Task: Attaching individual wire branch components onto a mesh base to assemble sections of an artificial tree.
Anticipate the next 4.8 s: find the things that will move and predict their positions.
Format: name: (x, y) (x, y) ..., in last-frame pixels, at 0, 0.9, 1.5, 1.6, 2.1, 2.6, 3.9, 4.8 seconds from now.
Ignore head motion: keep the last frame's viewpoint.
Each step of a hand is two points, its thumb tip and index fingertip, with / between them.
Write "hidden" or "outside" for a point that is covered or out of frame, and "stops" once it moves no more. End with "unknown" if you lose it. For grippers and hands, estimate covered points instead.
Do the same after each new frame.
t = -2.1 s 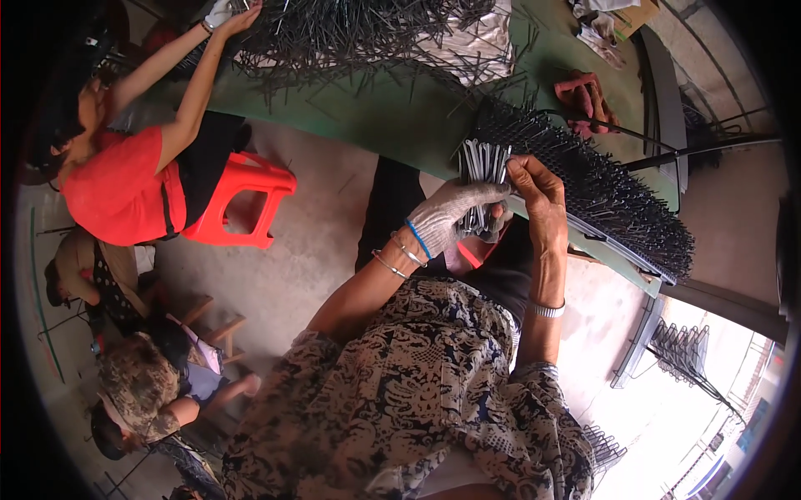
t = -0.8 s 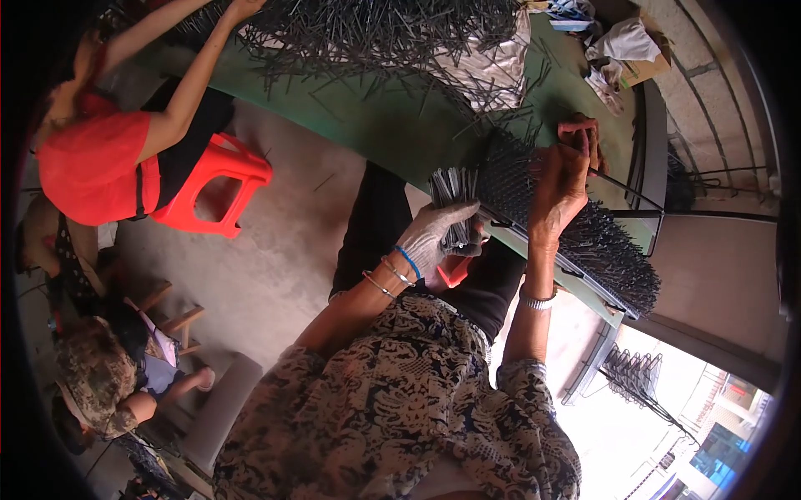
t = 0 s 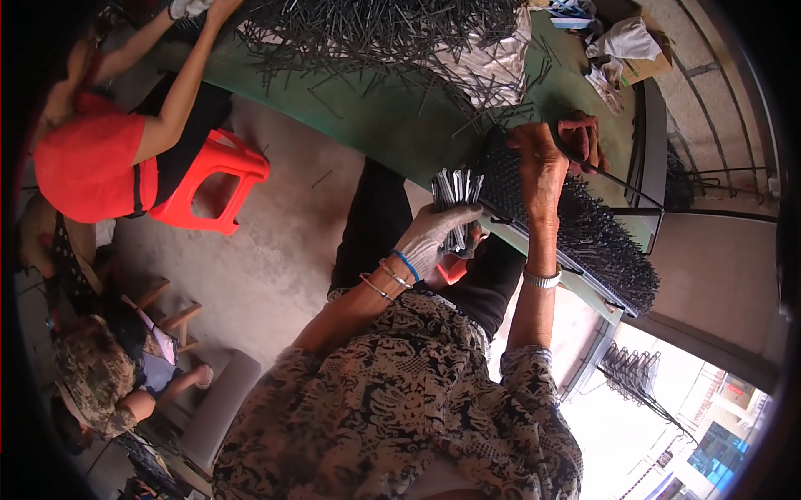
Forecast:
bundle of gray metal wire pieces: (456, 205) (467, 202) (468, 198) (467, 198) (452, 194) (452, 193) (461, 187) (469, 195)
left hand: (474, 209)/(478, 213) (488, 205)/(488, 209) (487, 205)/(488, 205) (487, 205)/(488, 206) (471, 199)/(476, 203) (471, 197)/(475, 199) (479, 193)/(484, 195) (488, 201)/(490, 208)
right hand: (526, 134)/(526, 132) (498, 186)/(494, 179) (502, 177)/(499, 177) (502, 176)/(498, 176) (538, 168)/(531, 169) (536, 143)/(534, 140) (543, 161)/(540, 161) (530, 135)/(533, 129)

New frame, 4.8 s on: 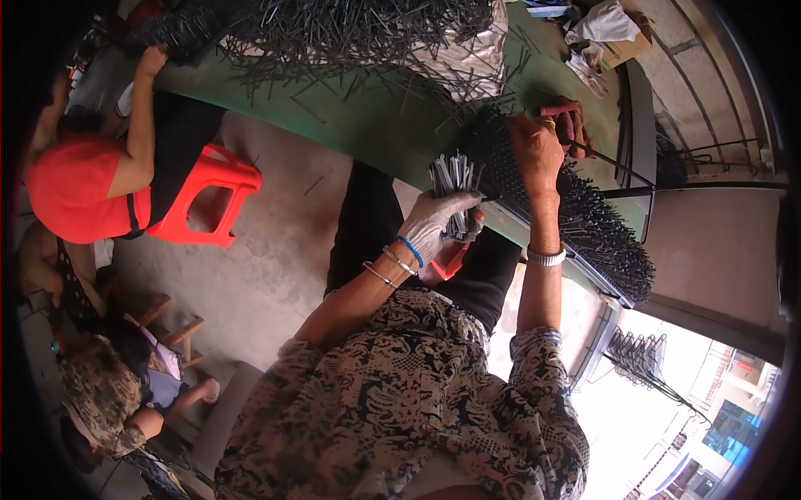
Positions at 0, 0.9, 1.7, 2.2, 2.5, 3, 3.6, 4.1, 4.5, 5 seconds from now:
right hand: (512, 124)/(514, 118) (519, 123)/(516, 120) (495, 164)/(492, 167) (489, 171)/(488, 174) (496, 169)/(498, 171) (498, 167)/(504, 169) (543, 123)/(542, 121) (517, 120)/(520, 119) (509, 113)/(514, 114) (510, 134)/(514, 136)

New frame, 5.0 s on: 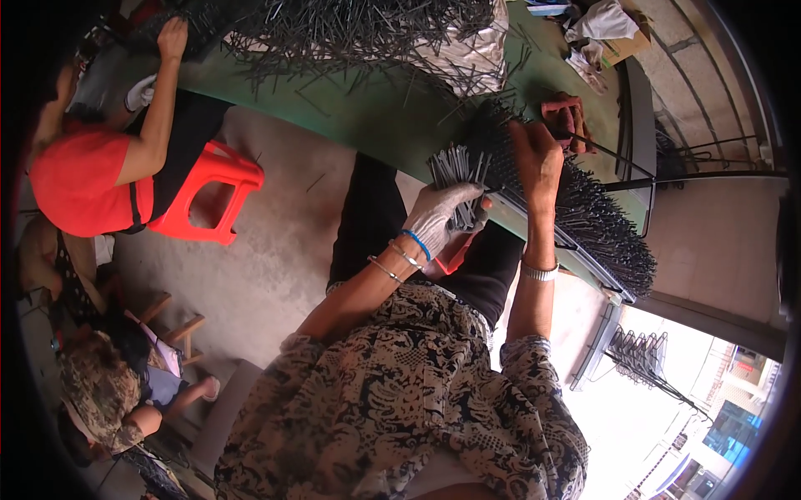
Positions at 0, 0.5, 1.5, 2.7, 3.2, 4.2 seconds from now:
bundle of gray metal wire pieces: (459, 184) (454, 181) (465, 188) (464, 190) (466, 194) (467, 202)
left hand: (475, 184)/(480, 188) (474, 184)/(478, 186) (485, 192)/(488, 196) (481, 188)/(486, 194) (484, 191)/(490, 201) (484, 201)/(489, 206)
right hand: (511, 128)/(515, 129) (552, 131)/(551, 131) (498, 167)/(498, 166) (551, 126)/(554, 122) stops

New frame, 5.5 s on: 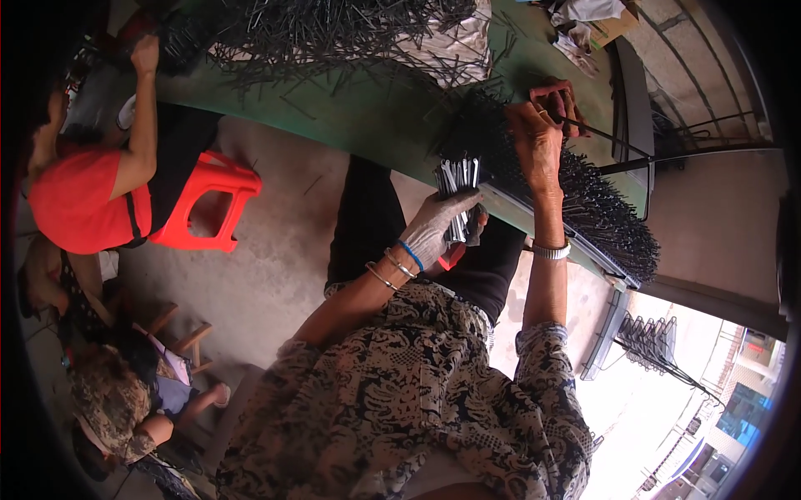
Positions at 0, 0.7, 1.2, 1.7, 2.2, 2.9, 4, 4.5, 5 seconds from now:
right hand: (515, 114)/(514, 110) (501, 168)/(501, 168) (556, 143)/(554, 141) (540, 127)/(539, 123) (520, 126)/(522, 118) (550, 134)/(553, 130) (526, 127)/(529, 123) (539, 154)/(536, 153) (560, 130)/(558, 127)

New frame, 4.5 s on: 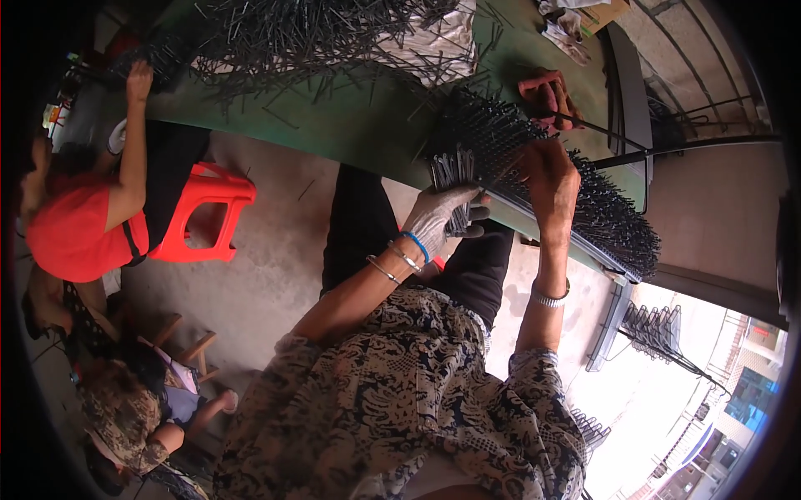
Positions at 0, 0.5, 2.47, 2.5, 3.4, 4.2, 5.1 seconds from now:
bundle of gray metal wire pieces: (456, 185) (460, 189) (465, 192) (466, 192) (469, 194) (474, 194) (477, 196)
left hand: (475, 184)/(480, 188) (476, 189)/(478, 192) (486, 191)/(490, 196) (486, 190)/(490, 195) (487, 194)/(490, 197) (489, 191)/(493, 196) (493, 195)/(497, 202)
right hand: (528, 151)/(525, 149) (550, 124)/(548, 120) (539, 161)/(536, 158) (547, 157)/(543, 154) (535, 140)/(537, 131) (564, 140)/(567, 137) (544, 138)/(549, 134)

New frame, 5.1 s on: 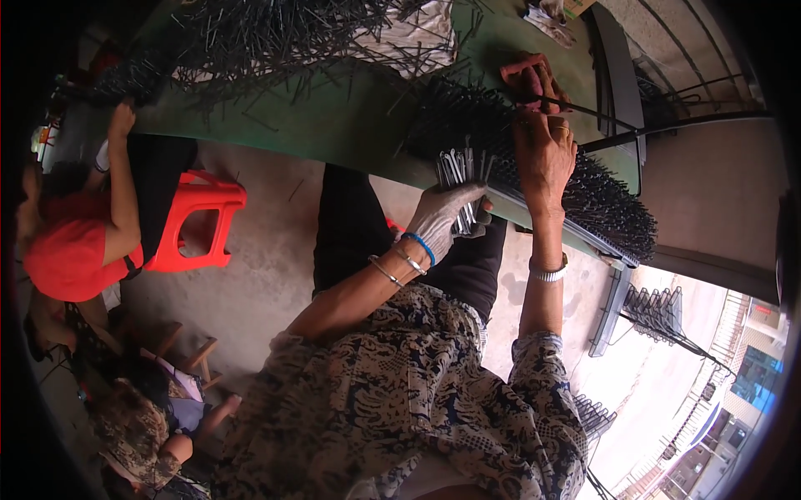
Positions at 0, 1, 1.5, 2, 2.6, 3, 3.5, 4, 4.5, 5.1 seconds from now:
bundle of gray metal wire pieces: (463, 186) (468, 189) (469, 192) (473, 189) (476, 194) (481, 196) (476, 190) (474, 193) (481, 196) (473, 191)
left hand: (479, 185)/(484, 191) (486, 191)/(489, 198) (490, 194)/(493, 201) (496, 188)/(498, 197) (497, 197)/(496, 207) (502, 202)/(499, 214) (497, 187)/(498, 195) (488, 191)/(493, 198) (499, 202)/(501, 207) (489, 189)/(494, 194)
right hand: (529, 123)/(534, 118) (551, 125)/(553, 123) (530, 137)/(531, 129) (514, 170)/(509, 169) (550, 130)/(552, 127) (532, 134)/(534, 131) (570, 147)/(567, 144) (547, 140)/(546, 135) (524, 172)/(523, 163) (557, 151)/(557, 148)

